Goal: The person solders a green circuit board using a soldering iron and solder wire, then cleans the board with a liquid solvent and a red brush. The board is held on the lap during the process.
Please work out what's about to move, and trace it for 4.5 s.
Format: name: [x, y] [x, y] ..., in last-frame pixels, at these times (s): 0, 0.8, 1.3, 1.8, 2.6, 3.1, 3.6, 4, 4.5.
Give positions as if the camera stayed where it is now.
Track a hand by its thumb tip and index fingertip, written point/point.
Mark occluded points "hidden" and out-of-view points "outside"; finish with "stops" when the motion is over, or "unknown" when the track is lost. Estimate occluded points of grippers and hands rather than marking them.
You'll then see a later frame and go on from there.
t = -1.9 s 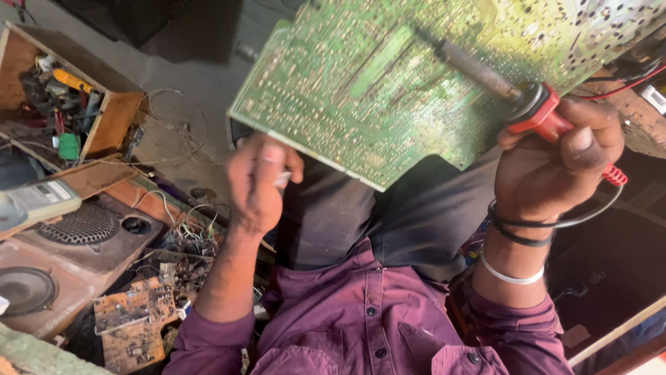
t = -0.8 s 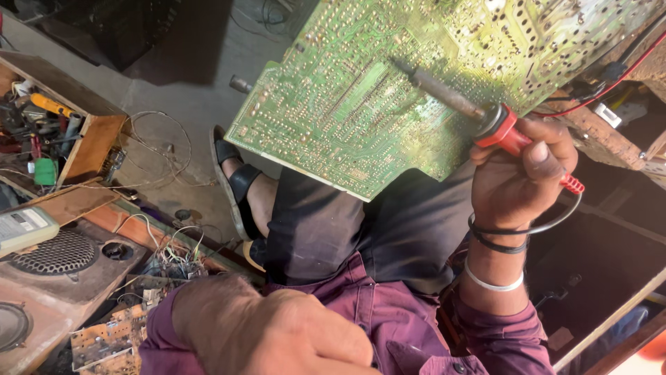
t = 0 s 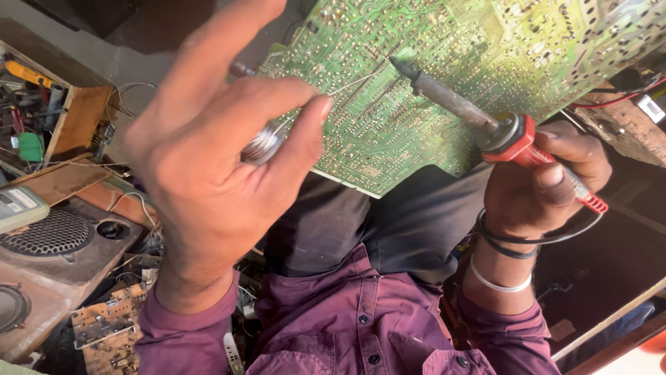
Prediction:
red-handled soldering iron: [504, 135] [501, 135] [499, 135] [502, 136] [527, 152] [532, 146] [519, 141] [526, 146] [530, 152]
spool of solder wire: [261, 144] [274, 125] [282, 123] [277, 120] [243, 155] [188, 167] stops
left hand: [309, 110]/[296, 97] [321, 99]/[300, 101] [324, 101]/[310, 92] [314, 103]/[299, 98] [288, 120]/[280, 108] [249, 137]/[225, 136] [250, 139]/[226, 135] [244, 138]/[223, 142] [241, 142]/[220, 146]
right hand: [557, 174]/[547, 146] [550, 176]/[547, 149] [543, 178]/[548, 147] [547, 182]/[548, 150] [574, 194]/[570, 168] [575, 194]/[573, 162] [562, 189]/[563, 155] [562, 195]/[572, 165] [569, 207]/[577, 168]

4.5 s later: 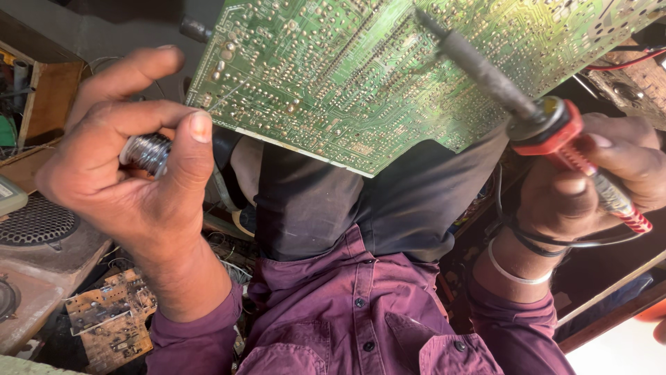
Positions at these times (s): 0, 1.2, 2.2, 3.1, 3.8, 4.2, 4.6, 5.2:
red-handled soldering iron: [539, 122] [526, 128] [513, 127] stops
spool of solder wire: [147, 154] [170, 164] [287, 125] [298, 125] [298, 125] [299, 123] [301, 123] [299, 117]
left hand: [208, 118]/[186, 124] [230, 126]/[199, 110] [304, 102]/[304, 71] [316, 102]/[311, 74] [319, 94]/[311, 73] [321, 93]/[313, 73] stops
right hand: [581, 183]/[591, 139] [574, 181]/[576, 144] [560, 184]/[560, 142] [556, 185]/[567, 139] [556, 183]/[560, 139] stops

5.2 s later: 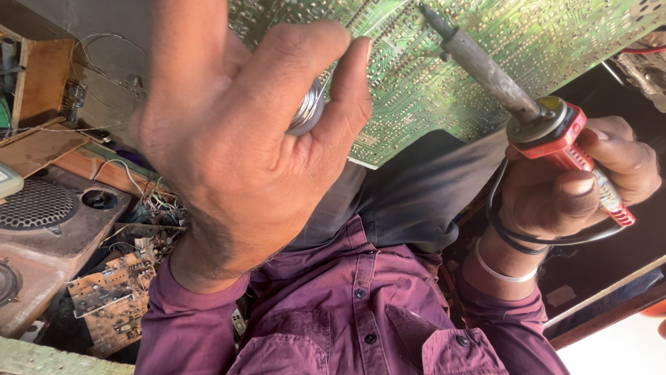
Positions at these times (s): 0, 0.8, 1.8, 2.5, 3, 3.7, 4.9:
right hand: [585, 188]/[591, 140] [586, 186]/[601, 138] [580, 193]/[600, 141] [574, 189]/[596, 144] [579, 193]/[598, 152] [578, 184]/[603, 144] [581, 183]/[603, 143]

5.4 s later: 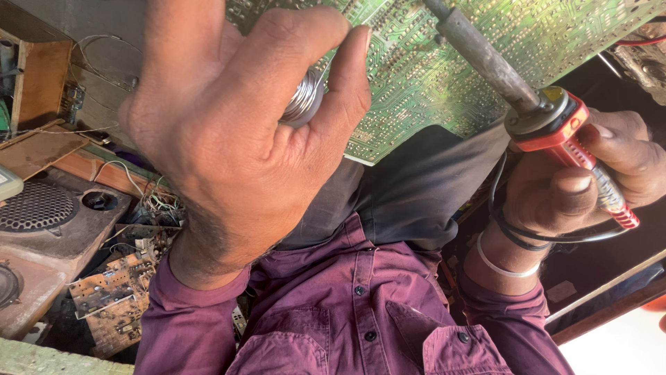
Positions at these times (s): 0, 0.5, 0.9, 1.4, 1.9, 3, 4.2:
red-handled soldering iron: [540, 115] [542, 116] [549, 123] [524, 136] [532, 135] [519, 129] [521, 131]
spool of solder wire: [303, 99] [302, 101] [296, 114] [273, 126] [270, 128] [289, 119] [289, 116]
left hand: [325, 75]/[321, 45] [327, 73]/[323, 48] [313, 79]/[311, 54] [293, 97]/[293, 71] [298, 95]/[294, 75] [313, 91]/[306, 65] [312, 95]/[305, 70]
right hand: [579, 180]/[599, 138] [577, 181]/[598, 142] [586, 193]/[607, 144] [563, 199]/[582, 157] [576, 202]/[592, 156] [550, 194]/[572, 150] [552, 195]/[577, 150]

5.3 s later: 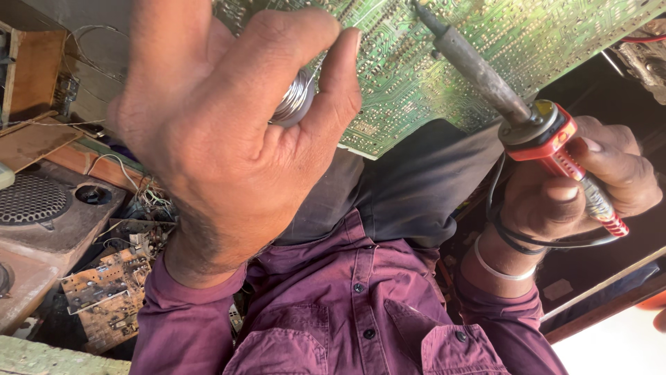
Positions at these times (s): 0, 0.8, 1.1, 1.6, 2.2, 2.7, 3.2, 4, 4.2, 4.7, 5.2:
red-handled soldering iron: [531, 127] [532, 124] [519, 137] [508, 141] [511, 129] [505, 129] [506, 129] [506, 131] [508, 129] stops
spool of solder wire: [293, 98] [296, 100] [247, 137] [244, 133] [266, 119] [277, 114] [282, 113] [272, 106] [277, 107] stops
left hand: [317, 72]/[312, 46] [321, 75]/[316, 50] [272, 102]/[272, 77] [276, 107]/[267, 89] [290, 96]/[285, 71] [305, 92]/[298, 70] [311, 89]/[301, 67] [300, 87]/[296, 64] [303, 89]/[296, 66] [305, 84]/[298, 61] [309, 84]/[298, 61]
right hand: [560, 194]/[584, 147] [562, 186]/[585, 144] [556, 194]/[575, 156] [545, 198]/[563, 157] [545, 186]/[566, 145] [542, 189]/[559, 146] [539, 193]/[558, 147] [540, 191]/[557, 143] [543, 190]/[559, 145] [535, 190]/[559, 144] [543, 189]/[565, 144]

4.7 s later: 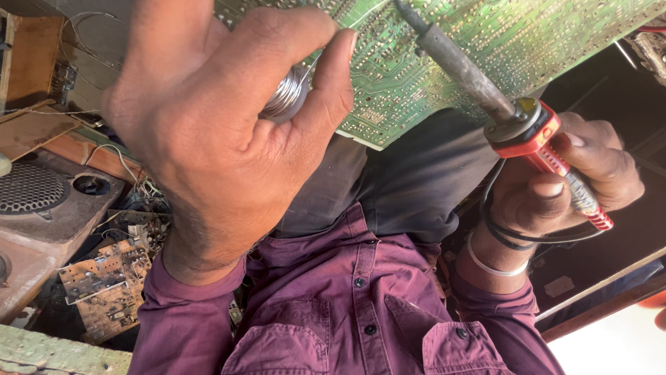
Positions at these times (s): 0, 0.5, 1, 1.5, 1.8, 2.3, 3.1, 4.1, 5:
red-handled soldering iron: [516, 123] [520, 123] [519, 124] [518, 123] [519, 122] [517, 123] [518, 124] [577, 139] outside
spool of solder wire: [286, 95] [287, 95] [287, 94] [284, 96] [284, 95] [290, 97] [295, 99] [253, 148] [298, 227]
green circuit board: [416, 44] [416, 44] [416, 44] [416, 44] [416, 44] [416, 44] [416, 44] [416, 44] [476, 20]
left hand: [314, 73]/[308, 48] [318, 73]/[308, 48] [318, 73]/[313, 43] [316, 74]/[307, 49] [316, 78]/[306, 50] [319, 74]/[311, 45] [321, 75]/[317, 42] [189, 114]/[247, 100] [350, 239]/[355, 219]
right hand: [545, 188]/[570, 142] [553, 187]/[577, 142] [547, 187]/[570, 144] [550, 185]/[576, 142] [548, 185]/[576, 143] [550, 184]/[577, 144] [550, 182]/[576, 143] [614, 200]/[617, 157] outside

